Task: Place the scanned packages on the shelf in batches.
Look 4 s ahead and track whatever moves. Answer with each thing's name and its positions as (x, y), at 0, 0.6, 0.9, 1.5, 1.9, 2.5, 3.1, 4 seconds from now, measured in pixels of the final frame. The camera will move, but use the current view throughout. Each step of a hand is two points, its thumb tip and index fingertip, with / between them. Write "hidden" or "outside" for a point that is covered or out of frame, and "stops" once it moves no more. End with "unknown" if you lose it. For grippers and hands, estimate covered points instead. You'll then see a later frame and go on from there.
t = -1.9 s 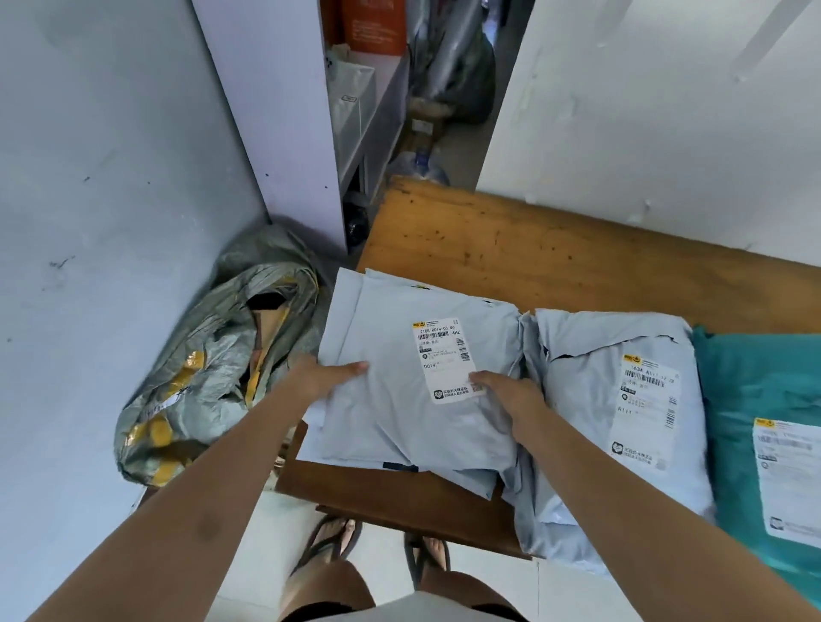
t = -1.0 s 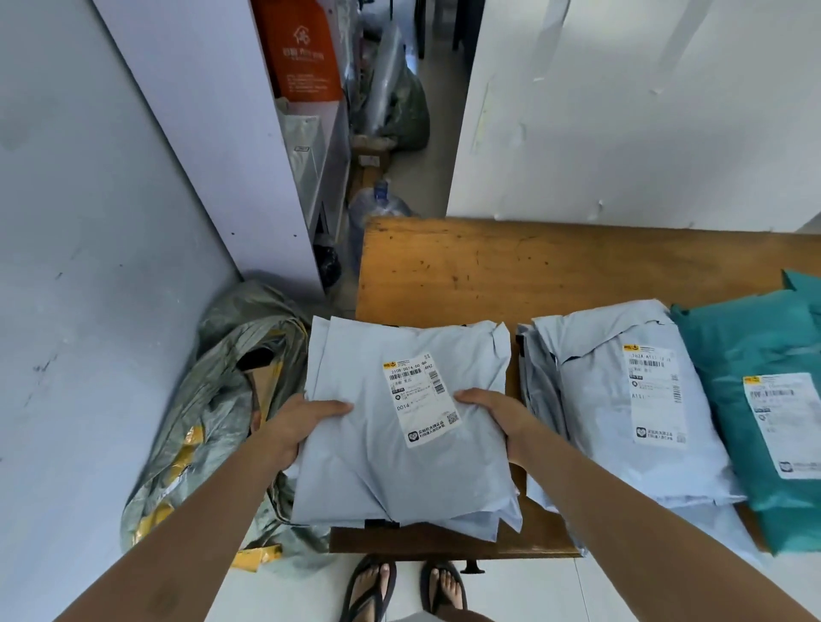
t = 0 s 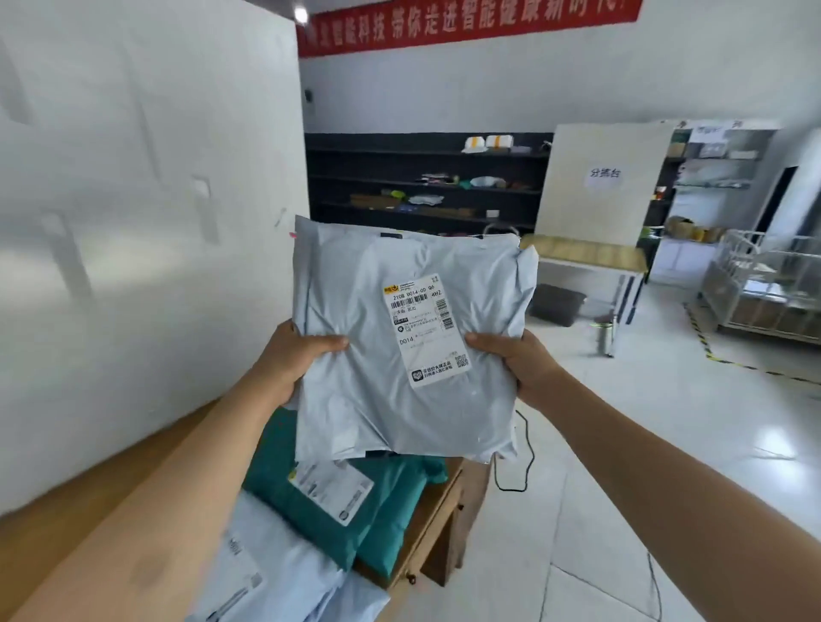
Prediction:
stack of wide grey mailer bags: (410, 344) (646, 255) (664, 221) (608, 188) (526, 182) (428, 178) (362, 189) (266, 190)
left hand: (357, 346)/(342, 327) (610, 246)/(598, 233) (630, 215)/(623, 204) (594, 185)/(585, 177) (520, 179)/(518, 172) (433, 177)/(424, 172) (365, 189)/(360, 185) (262, 188)/(260, 186)
right hand: (464, 346)/(465, 332) (693, 254)/(696, 248) (703, 218)/(707, 212) (636, 184)/(635, 181) (548, 178)/(545, 175) (444, 173)/(440, 170) (360, 182)/(353, 179) (234, 193)/(230, 194)

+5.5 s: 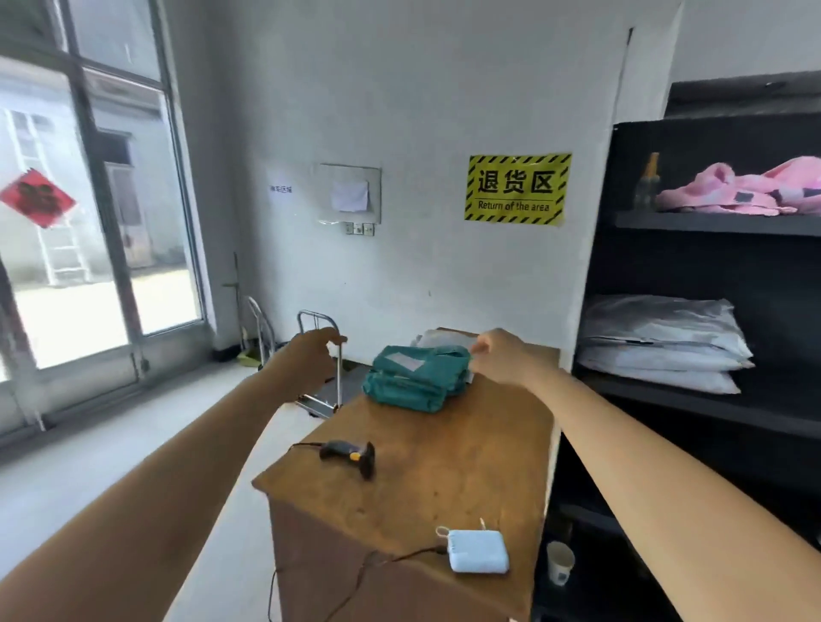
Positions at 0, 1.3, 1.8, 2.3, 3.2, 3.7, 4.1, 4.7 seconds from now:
left hand: (325, 357)/(341, 347) (169, 269)/(181, 266) (316, 271)/(323, 271) (412, 295)/(417, 296) (452, 332)/(452, 345) (457, 330)/(456, 336) (456, 321)/(457, 336) (454, 311)/(455, 319)
right hand: (473, 365)/(471, 359) (237, 279)/(243, 276) (345, 281)/(352, 279) (418, 314)/(427, 317) (451, 343)/(445, 370) (452, 335)/(452, 355) (453, 337)/(448, 363) (447, 327)/(449, 337)

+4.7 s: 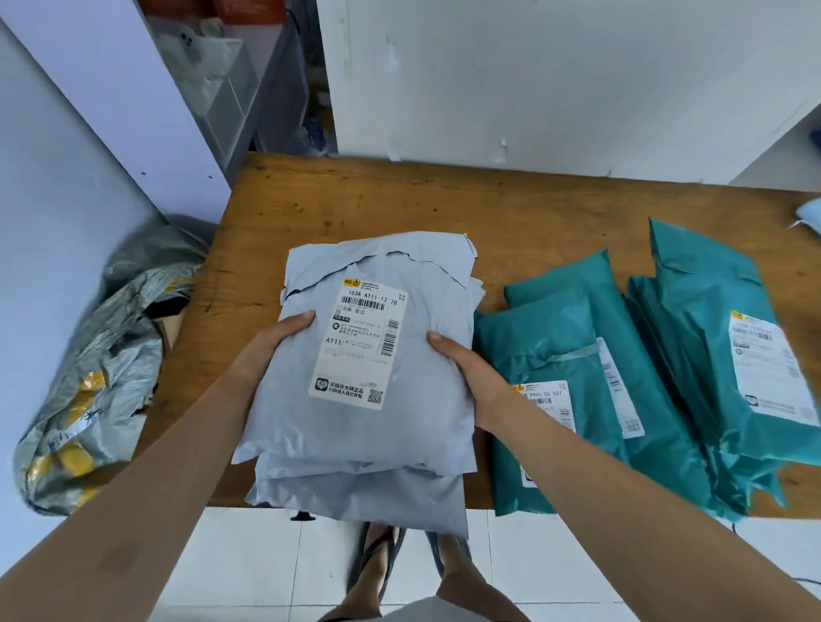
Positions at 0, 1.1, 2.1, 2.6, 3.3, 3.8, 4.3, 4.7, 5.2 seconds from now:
stack of grey mailer bags with torn flap: (369, 365) hidden hidden outside outside outside outside outside outside

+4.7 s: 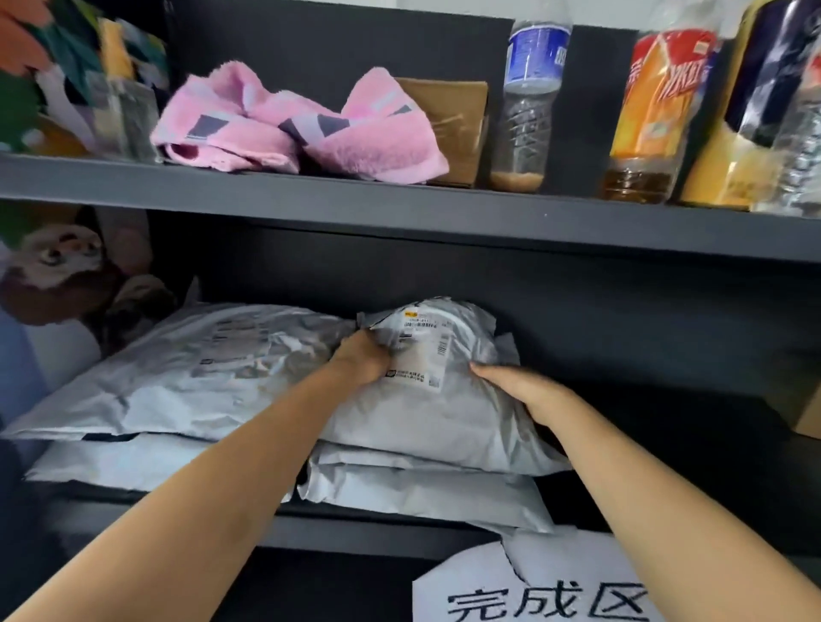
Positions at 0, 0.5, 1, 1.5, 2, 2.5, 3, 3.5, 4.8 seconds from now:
stack of teal mailer bags with tape strip: hidden hidden hidden hidden hidden hidden (30, 402) (30, 402) (64, 387)
left hand: (382, 340)/(374, 338) (163, 351)/(183, 326) unknown
right hand: (464, 359)/(481, 370) (282, 348)/(290, 320) outside outside outside outside outside outside (70, 374)/(84, 399)

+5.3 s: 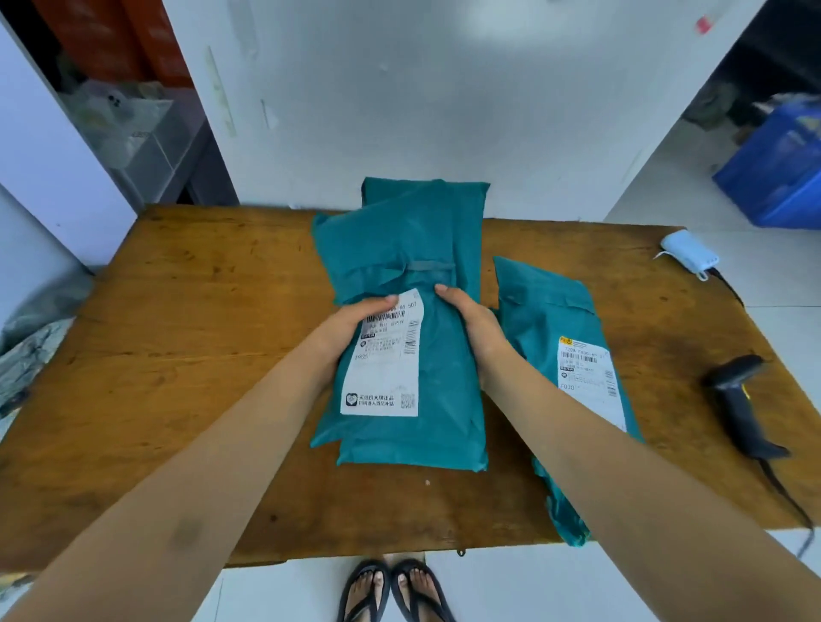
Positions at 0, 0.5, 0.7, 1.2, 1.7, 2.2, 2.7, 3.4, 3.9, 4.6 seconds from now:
stack of teal mailer bags with tape strip: (404, 331) outside outside outside outside outside outside outside outside outside
left hand: (400, 302)/(405, 318) outside outside unknown
right hand: (430, 288)/(426, 297) outside outside unknown

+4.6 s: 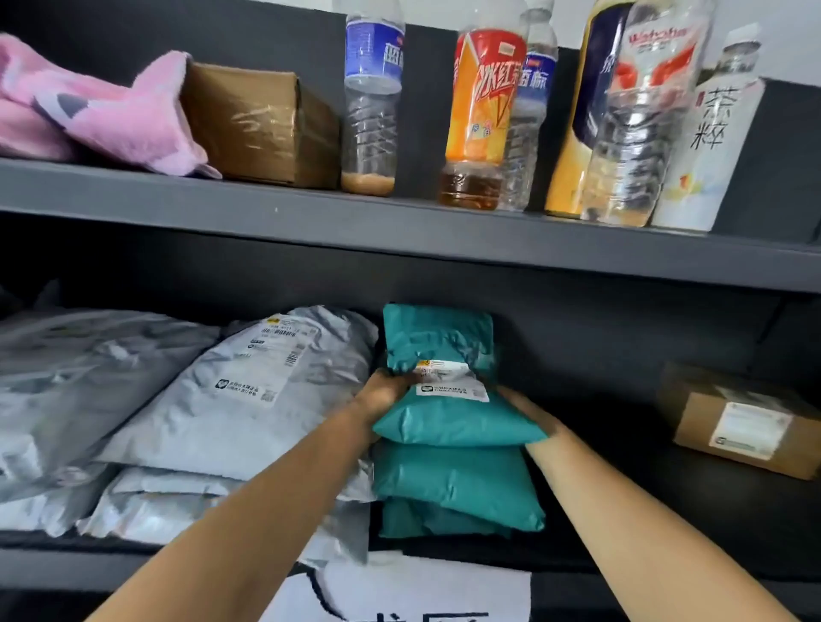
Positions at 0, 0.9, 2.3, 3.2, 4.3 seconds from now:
stack of teal mailer bags with tape strip: (449, 410) (23, 549) hidden hidden hidden
left hand: (423, 380)/(418, 380) outside unknown
right hand: (496, 394)/(496, 395) outside unknown

